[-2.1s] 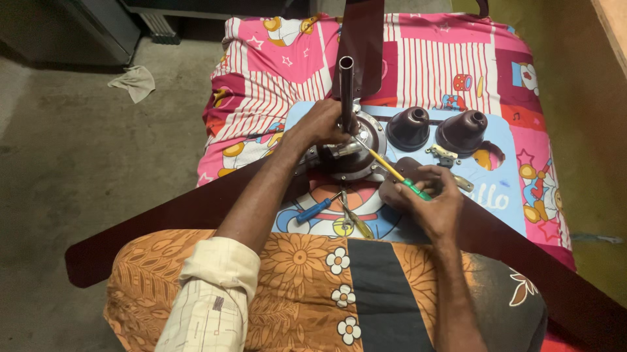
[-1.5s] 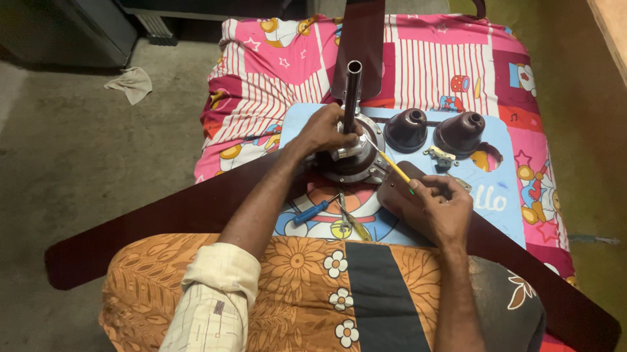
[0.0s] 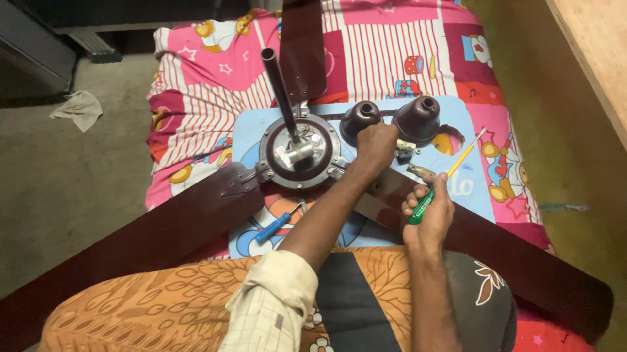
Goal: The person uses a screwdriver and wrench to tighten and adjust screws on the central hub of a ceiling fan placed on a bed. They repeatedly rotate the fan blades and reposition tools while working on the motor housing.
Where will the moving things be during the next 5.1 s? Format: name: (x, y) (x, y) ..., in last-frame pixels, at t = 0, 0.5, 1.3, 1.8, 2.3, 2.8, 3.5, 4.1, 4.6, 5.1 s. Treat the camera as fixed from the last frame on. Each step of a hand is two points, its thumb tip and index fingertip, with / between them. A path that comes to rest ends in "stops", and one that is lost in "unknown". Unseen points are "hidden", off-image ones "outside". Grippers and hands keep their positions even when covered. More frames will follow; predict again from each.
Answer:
yellow-shaft screwdriver with green handle: (448, 175) (453, 172) (370, 167) (361, 166) (366, 166) (395, 161) (479, 142) (470, 134) (350, 161) (344, 158)
dark metal downrod pipe: (281, 96) (281, 96) (281, 96) (287, 96) (263, 113) (377, 152) (458, 151) (444, 160) (424, 161) (424, 161)
left hand: (389, 145)/(390, 141) (394, 153)/(393, 143) (300, 144)/(285, 116) (299, 109)/(298, 89) (283, 117)/(277, 113) (380, 162)/(379, 156) (359, 204)/(342, 152) (317, 219)/(312, 168) (297, 197)/(285, 157) (303, 176)/(294, 151)
right hand: (447, 175)/(427, 179) (452, 173)/(432, 177) (363, 181)/(360, 188) (355, 183)/(355, 185) (357, 182)/(360, 183) (374, 186)/(393, 180) (451, 164)/(474, 159) (452, 150)/(469, 154) (346, 178)/(356, 170) (345, 176)/(351, 170)

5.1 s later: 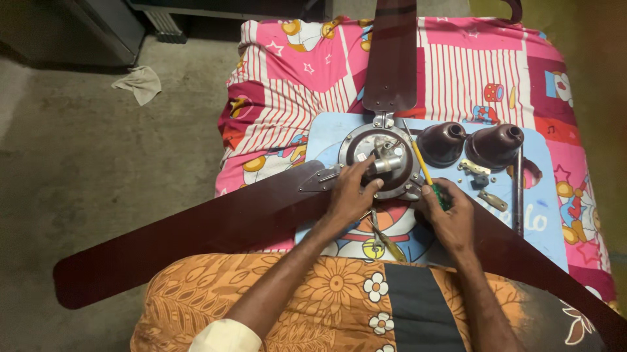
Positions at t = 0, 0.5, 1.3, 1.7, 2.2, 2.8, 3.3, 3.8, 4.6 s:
yellow-shaft screwdriver with green handle: (425, 171) (433, 173) (412, 204) stops
maroon three-blade ceiling fan: (377, 161) (391, 165) (385, 161) (387, 162) (386, 160) (386, 160) (385, 160) (391, 162) (391, 162)
left hand: (381, 182)/(374, 156) (383, 205)/(394, 166) (389, 186)/(384, 163) (392, 185)/(384, 157) (394, 191)/(383, 157) (397, 190)/(383, 154) (395, 190)/(382, 156) (396, 187)/(372, 149) (399, 187)/(375, 148)
right hand: (426, 189)/(429, 185) (433, 191)/(437, 185) (414, 222)/(418, 215) (408, 224)/(408, 217) (407, 224)/(408, 217) (410, 221)/(409, 215) (408, 222)/(406, 215) (410, 220)/(413, 213) (411, 221)/(414, 215)

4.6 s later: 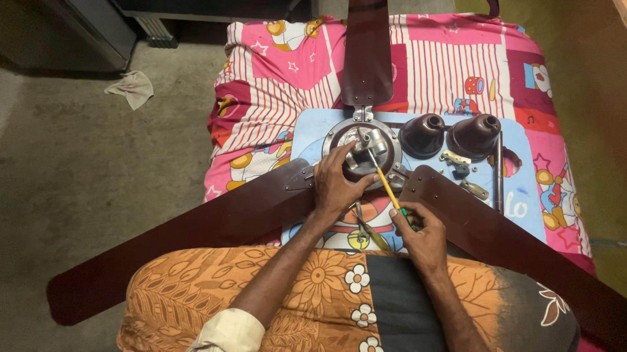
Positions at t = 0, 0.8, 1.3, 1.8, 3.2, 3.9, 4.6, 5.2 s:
yellow-shaft screwdriver with green handle: (391, 195) (391, 195) (391, 196) (396, 197) (404, 171) (422, 169) stops
left hand: (378, 180)/(354, 142) (379, 180)/(354, 143) (379, 180)/(354, 144) (378, 177)/(354, 142) (362, 153)/(354, 138) (363, 154)/(356, 137) stops
right hand: (392, 212)/(396, 206) (391, 212)/(395, 207) (392, 213)/(395, 205) (393, 204)/(392, 197) (404, 176)/(394, 162) (410, 166)/(410, 160) (402, 164)/(407, 159) (396, 164)/(404, 160)

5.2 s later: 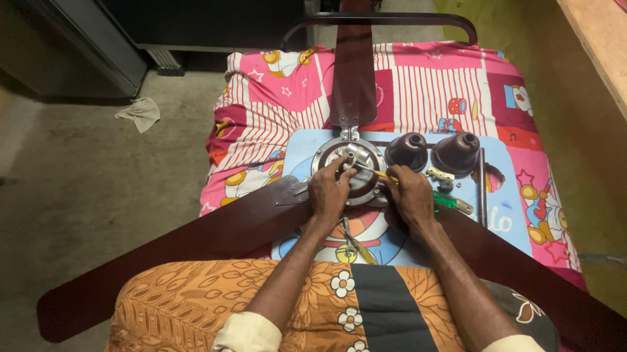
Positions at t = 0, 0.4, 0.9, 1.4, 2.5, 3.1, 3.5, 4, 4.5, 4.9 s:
yellow-shaft screwdriver with green handle: (406, 185) (407, 185) (396, 190) (381, 201) (407, 189) (403, 190) (400, 197) stops
small translucent yellow tester screwdriver: (362, 250) (362, 250) (362, 250) (362, 250) (362, 250) (362, 250) (362, 250) (365, 233) (381, 179) (383, 179)
right hand: (381, 179)/(389, 175) (382, 180)/(390, 175) (377, 177)/(382, 181) (361, 175)/(360, 176) (377, 180)/(378, 175) (377, 182)/(377, 177) (375, 193)/(377, 189) (359, 219)/(363, 215) (374, 178)/(376, 172) (376, 176)/(376, 171)

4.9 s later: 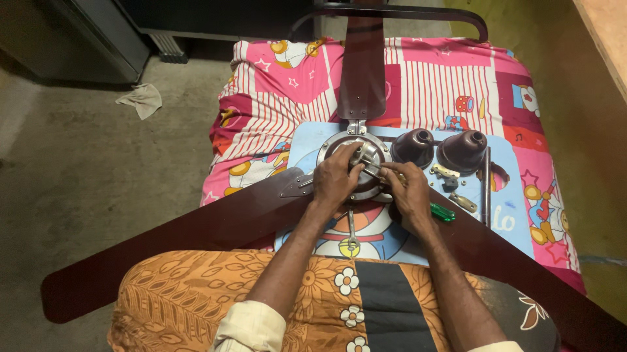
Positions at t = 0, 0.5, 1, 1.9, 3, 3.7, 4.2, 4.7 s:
left hand: (363, 167)/(360, 142) (364, 166)/(358, 142) (361, 168)/(361, 142) (362, 171)/(359, 142) (361, 175)/(360, 145) (361, 174)/(360, 146) (360, 167)/(346, 138) (358, 167)/(344, 142)

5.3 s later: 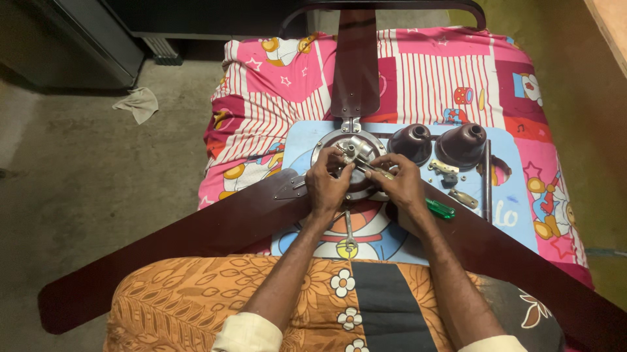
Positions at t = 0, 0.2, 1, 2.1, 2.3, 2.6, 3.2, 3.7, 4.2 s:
right hand: (369, 172)/(373, 163) (372, 165)/(374, 165) (369, 163)/(370, 166) (367, 167)/(369, 167) (366, 169)/(374, 163) (369, 164)/(374, 163) (362, 171)/(371, 160) (376, 160)/(376, 165) (358, 160)/(358, 174)

